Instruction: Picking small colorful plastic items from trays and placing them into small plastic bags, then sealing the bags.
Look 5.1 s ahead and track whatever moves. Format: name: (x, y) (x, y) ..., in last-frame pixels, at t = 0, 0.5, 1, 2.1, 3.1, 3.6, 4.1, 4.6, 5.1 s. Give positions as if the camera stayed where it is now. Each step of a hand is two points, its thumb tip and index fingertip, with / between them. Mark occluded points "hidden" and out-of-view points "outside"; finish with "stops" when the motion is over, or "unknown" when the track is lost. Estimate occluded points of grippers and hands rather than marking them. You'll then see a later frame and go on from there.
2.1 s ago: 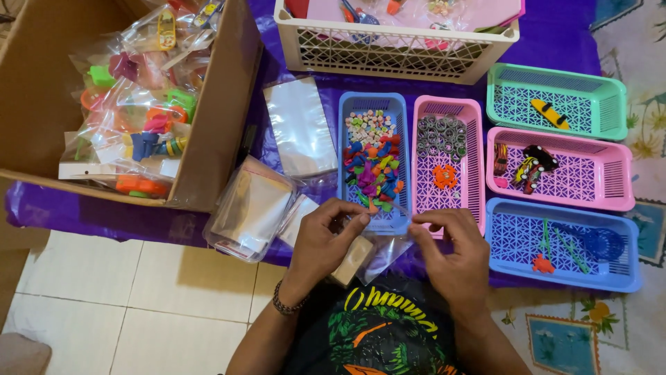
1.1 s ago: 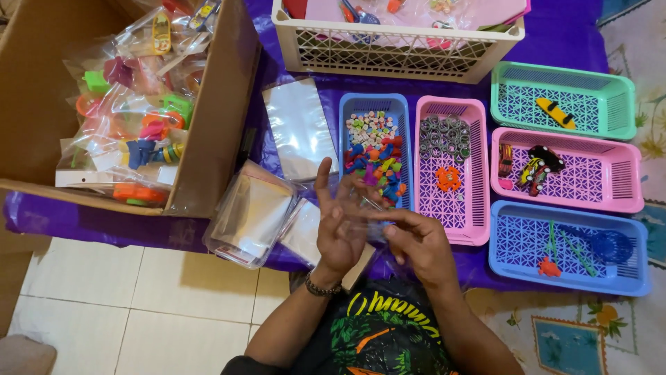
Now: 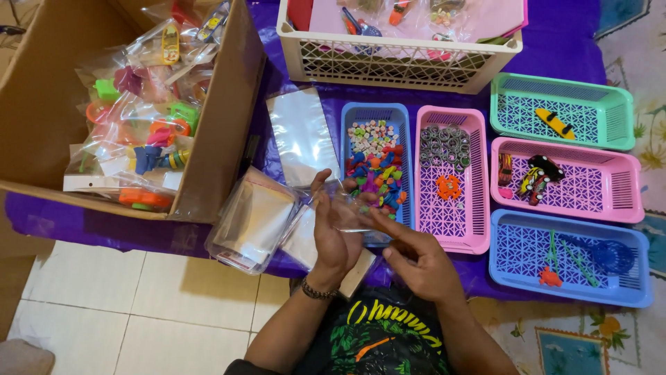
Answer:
small clear plastic bag: (343, 208) (334, 208) (328, 209) (331, 209) (334, 210) stops
small pink and white bead: hidden hidden hidden (356, 189) (319, 197) stops
small yellow-green bead: hidden hidden hidden hidden hidden (364, 133) (374, 156) (333, 215) (319, 190)
left hand: (318, 194)/(324, 170) (296, 182)/(306, 165) (291, 182)/(307, 168) (298, 188)/(311, 175) (303, 190)/(314, 175) stops
right hand: (387, 252)/(372, 212) (405, 206)/(400, 191) (373, 147)/(375, 144) (373, 192)/(360, 184) (366, 131)/(360, 126) (351, 137)/(355, 133) (377, 160)/(373, 151) (355, 210)/(346, 204) (358, 137)/(357, 138)

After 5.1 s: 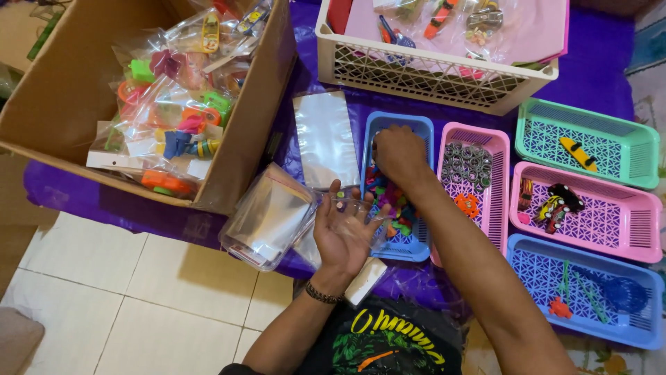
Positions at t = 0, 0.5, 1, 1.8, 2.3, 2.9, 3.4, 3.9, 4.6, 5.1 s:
small white patterned bead: hidden (387, 157) (379, 221) (345, 199) stops
small pale orange bead: hidden hidden hidden hidden hidden (372, 226) (346, 209) stops
right hand: (381, 146)/(380, 147) (386, 161)/(387, 157) (380, 225)/(381, 218) (423, 139)/(419, 133) (406, 145)/(404, 140) (385, 231)/(376, 225) (447, 164)/(441, 152) (416, 146)/(411, 144) (400, 141)/(396, 136) (404, 150)/(399, 142)

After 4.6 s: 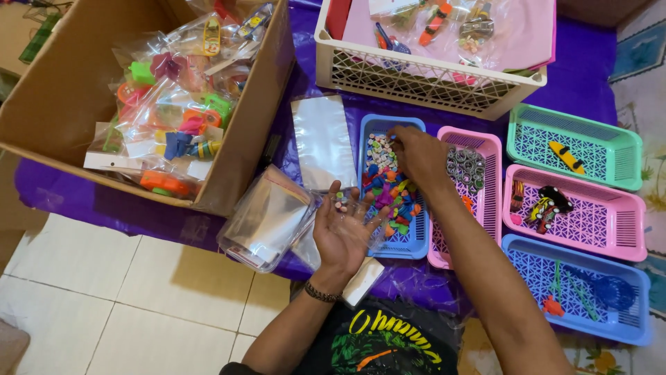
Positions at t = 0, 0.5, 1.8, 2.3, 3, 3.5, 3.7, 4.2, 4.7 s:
small white and red bead: hidden hidden hidden hidden (388, 222) (368, 233) (359, 235) (341, 215) (340, 213)
right hand: (396, 145)/(392, 140) (400, 153)/(395, 146) (406, 129)/(406, 126) (390, 143)/(386, 139) (391, 222)/(386, 221) (368, 237)/(369, 236) (367, 237)/(359, 234) (412, 151)/(410, 147) (392, 159)/(392, 161)

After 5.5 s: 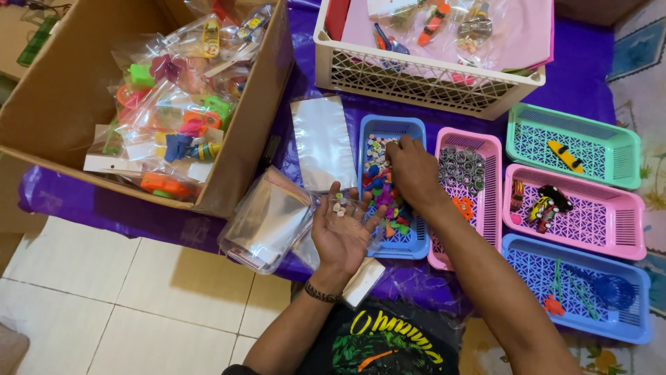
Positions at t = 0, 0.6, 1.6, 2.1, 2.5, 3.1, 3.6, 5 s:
small clear plastic bag: (353, 220) (352, 221) (360, 228) (341, 216) (337, 214) (344, 216) (363, 225) (399, 252)
small pink and white bead: (337, 207) (337, 209) (341, 212) (335, 208) (331, 209) (339, 209) (353, 215) hidden
small white and red bead: (341, 214) (341, 216) (346, 218) (341, 213) (337, 215) (344, 217) (358, 221) hidden
small pale blue bead: hidden (385, 166) (357, 221) (350, 213) (346, 214) (354, 216) (368, 222) hidden
left hand: (323, 198)/(338, 186) (323, 200)/(339, 187) (333, 210)/(340, 187) (311, 203)/(325, 178) (310, 205)/(321, 180) (316, 206)/(333, 180) (333, 217)/(350, 183) (345, 249)/(360, 242)
right hand: (393, 165)/(394, 161) (389, 174)/(385, 165) (384, 248)/(387, 249) (416, 182)/(416, 176) (378, 162)/(378, 157) (392, 179)/(392, 169) (403, 240)/(401, 225) (430, 261)/(425, 259)

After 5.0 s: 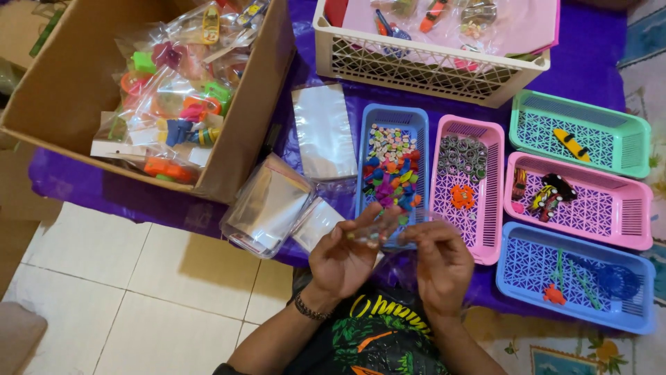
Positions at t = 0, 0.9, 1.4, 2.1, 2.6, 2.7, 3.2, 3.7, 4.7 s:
small clear plastic bag: (393, 231) (393, 238) (403, 216) (395, 211) (398, 215) (399, 214) (400, 220) (402, 219) (411, 223)
left hand: (340, 228)/(354, 220) (375, 234)/(373, 228) (398, 240)/(397, 219) (412, 248)/(405, 229) (414, 247)/(413, 241) (414, 249)/(414, 241) (417, 253)/(417, 245) (419, 254)/(418, 244) (430, 242)/(423, 232)
right hand: (424, 240)/(420, 239) (425, 238)/(418, 225) (411, 231)/(410, 231) (423, 243)/(431, 226) (419, 247)/(420, 242) (419, 249)/(418, 244) (423, 252)/(421, 249) (425, 250)/(432, 253) (432, 240)/(434, 237)

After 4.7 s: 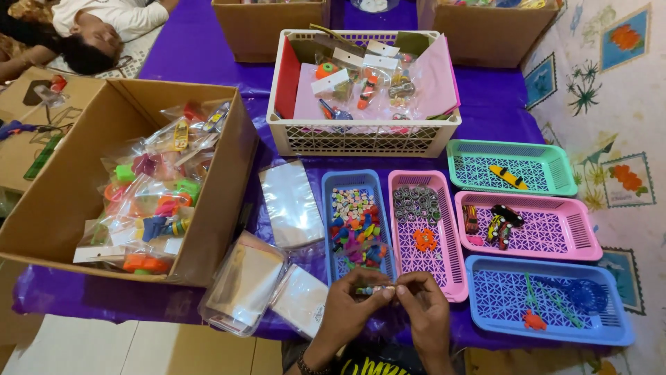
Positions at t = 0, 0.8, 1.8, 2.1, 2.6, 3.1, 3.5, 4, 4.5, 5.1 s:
small clear plastic bag: (375, 274) (373, 261) (370, 260) (379, 264) (392, 270) (392, 280) (386, 292) (392, 296) (396, 302) (387, 302)
left hand: (392, 289)/(386, 281) (379, 284)/(376, 277) (374, 290)/(376, 276) (375, 294)/(375, 282) (376, 296)/(376, 271) (374, 290)/(382, 274) (384, 276)/(388, 279) (391, 281)/(397, 281) (402, 291)/(403, 291) (390, 290)/(394, 280)
right hand: (398, 287)/(399, 284) (397, 288)/(397, 275) (399, 290)/(402, 287) (383, 295)/(390, 277) (398, 283)/(400, 283) (413, 279)/(411, 282) (418, 287)/(410, 274) (411, 281)/(414, 259) (403, 279)/(407, 273) (394, 282)/(392, 274)

